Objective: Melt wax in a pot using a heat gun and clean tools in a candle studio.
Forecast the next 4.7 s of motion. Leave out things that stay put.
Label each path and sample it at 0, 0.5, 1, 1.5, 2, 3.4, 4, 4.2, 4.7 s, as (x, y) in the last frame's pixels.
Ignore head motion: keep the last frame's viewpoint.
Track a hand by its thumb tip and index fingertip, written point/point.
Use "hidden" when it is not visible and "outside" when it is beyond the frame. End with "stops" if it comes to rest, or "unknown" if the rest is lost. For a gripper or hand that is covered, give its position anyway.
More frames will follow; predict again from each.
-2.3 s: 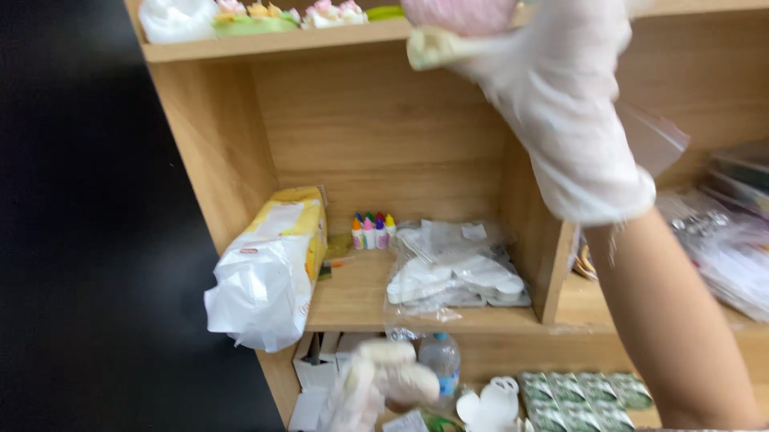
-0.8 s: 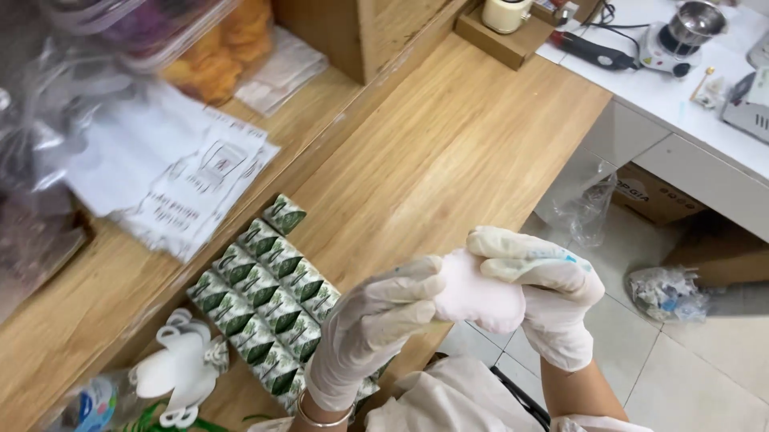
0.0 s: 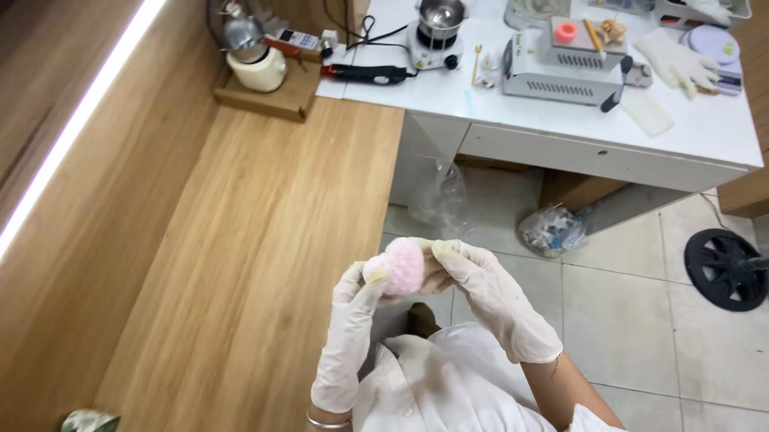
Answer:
pink heart-shaped wax: (396, 268) (408, 58) (450, 51) (446, 83) (435, 92) stops
small gold spoon: (476, 65) (476, 65) (476, 65) (476, 65) (476, 65) (474, 104) (477, 60) (478, 41) (450, 58)
left hand: (386, 271)/(390, 263) (404, 53)/(397, 52) (453, 38)/(439, 29) (444, 71)/(438, 71) (434, 58)/(429, 64) (438, 98)/(428, 108) stops
right hand: (441, 249)/(422, 252) (524, 160)/(517, 162) (516, 129)/(516, 129) (500, 97)/(502, 100) (483, 104)/(489, 108) (470, 119)/(475, 122) (477, 75)/(483, 79) (471, 58)/(474, 62) (452, 62)/(459, 63)

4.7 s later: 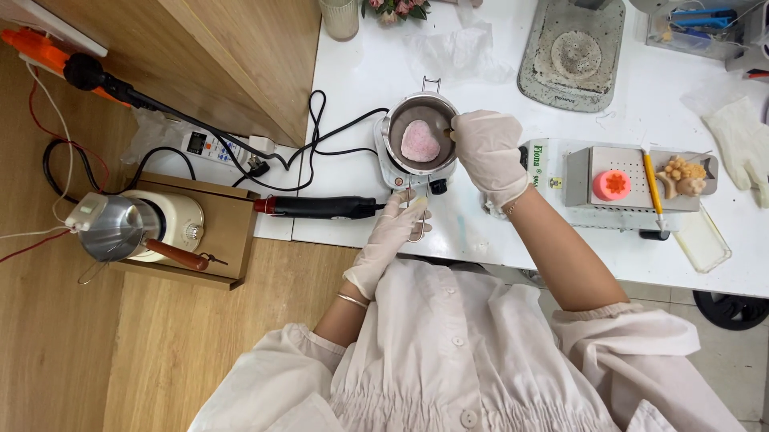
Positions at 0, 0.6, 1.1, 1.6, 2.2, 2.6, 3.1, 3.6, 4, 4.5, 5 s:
small gold spoon: (451, 131) (449, 127) (436, 116) (443, 139) (436, 131) (443, 138) (435, 139) (451, 149) (461, 149) (469, 160) (484, 162)
black heat gun with red nozzle: (318, 206) (318, 206) (318, 206) (318, 206) (318, 206) (318, 206) (318, 206) (318, 206) (318, 206) (316, 207) (283, 231)
left hand: (423, 203)/(416, 194) (421, 194)/(431, 203) (421, 194)/(428, 202) (421, 195)/(428, 202) (423, 195)/(429, 203) (424, 194)/(428, 203) (421, 193)/(427, 202) (421, 194)/(426, 201) (386, 192)/(394, 197) (338, 225)/(330, 195) (310, 228)/(297, 200)
right hand: (453, 132)/(465, 137) (452, 132)/(456, 128) (453, 127)/(446, 119) (453, 129)/(444, 132) (444, 132)/(437, 130) (451, 136)/(441, 135) (439, 136)/(438, 133) (468, 129)/(451, 136) (476, 138)/(461, 138) (492, 146)/(476, 144) (509, 145)/(491, 143)

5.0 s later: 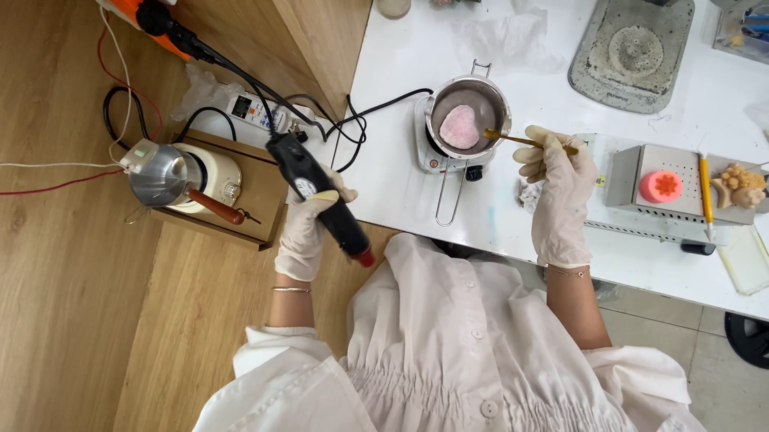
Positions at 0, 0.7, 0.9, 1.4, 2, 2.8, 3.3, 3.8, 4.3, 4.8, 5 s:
small gold spoon: (529, 142) (522, 150) (523, 149) (527, 137) (516, 119) (513, 130) (513, 124) (510, 124) (501, 131) (474, 139) (471, 135)
black heat gun with red nozzle: (320, 197) (358, 182) (373, 173) (416, 74) (424, 78) (434, 76) (432, 76) (430, 76) (429, 76) (422, 78) (421, 76)
left hand: (344, 198)/(334, 172) (356, 161)/(348, 112) (383, 150)/(376, 112) (427, 65)/(388, 24) (442, 66)/(403, 30) (457, 67)/(416, 25) (454, 67)/(418, 30) (453, 69)/(417, 31) (454, 70)/(418, 31) (441, 75)/(402, 35) (443, 72)/(401, 32)
right hand: (552, 138)/(533, 136) (548, 147)/(528, 142) (549, 145)/(530, 141) (547, 138)/(532, 130) (532, 122)/(520, 114) (533, 119)/(512, 128) (532, 118)/(516, 120) (528, 120)/(513, 120) (518, 127)/(502, 125) (496, 141)/(482, 138) (491, 144)/(478, 139)

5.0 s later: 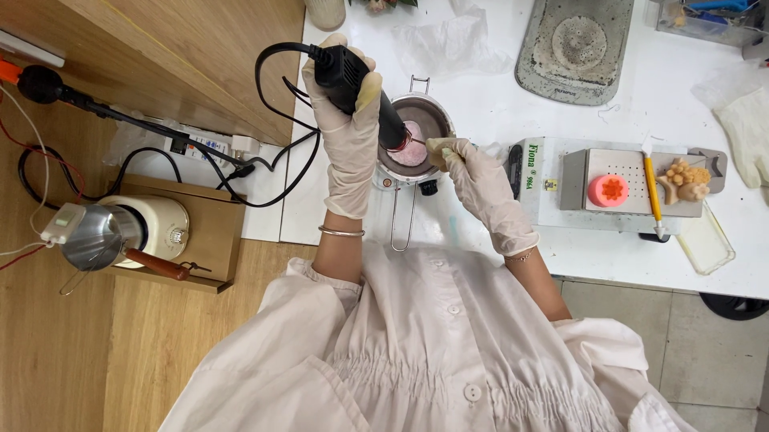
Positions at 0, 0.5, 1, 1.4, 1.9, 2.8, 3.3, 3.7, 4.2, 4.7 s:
small gold spoon: (427, 143) (427, 148) (427, 148) (427, 149) (428, 148) (427, 146) (453, 135) (456, 137) (427, 144) (433, 139)
right hand: (447, 151)/(435, 146) (450, 145)/(438, 145) (446, 144)/(437, 144) (446, 142)/(438, 146) (447, 141)/(438, 146) (446, 142)/(438, 145) (479, 129)/(462, 134) (466, 137)/(459, 140) (444, 148)/(439, 138) (446, 150)/(442, 135)

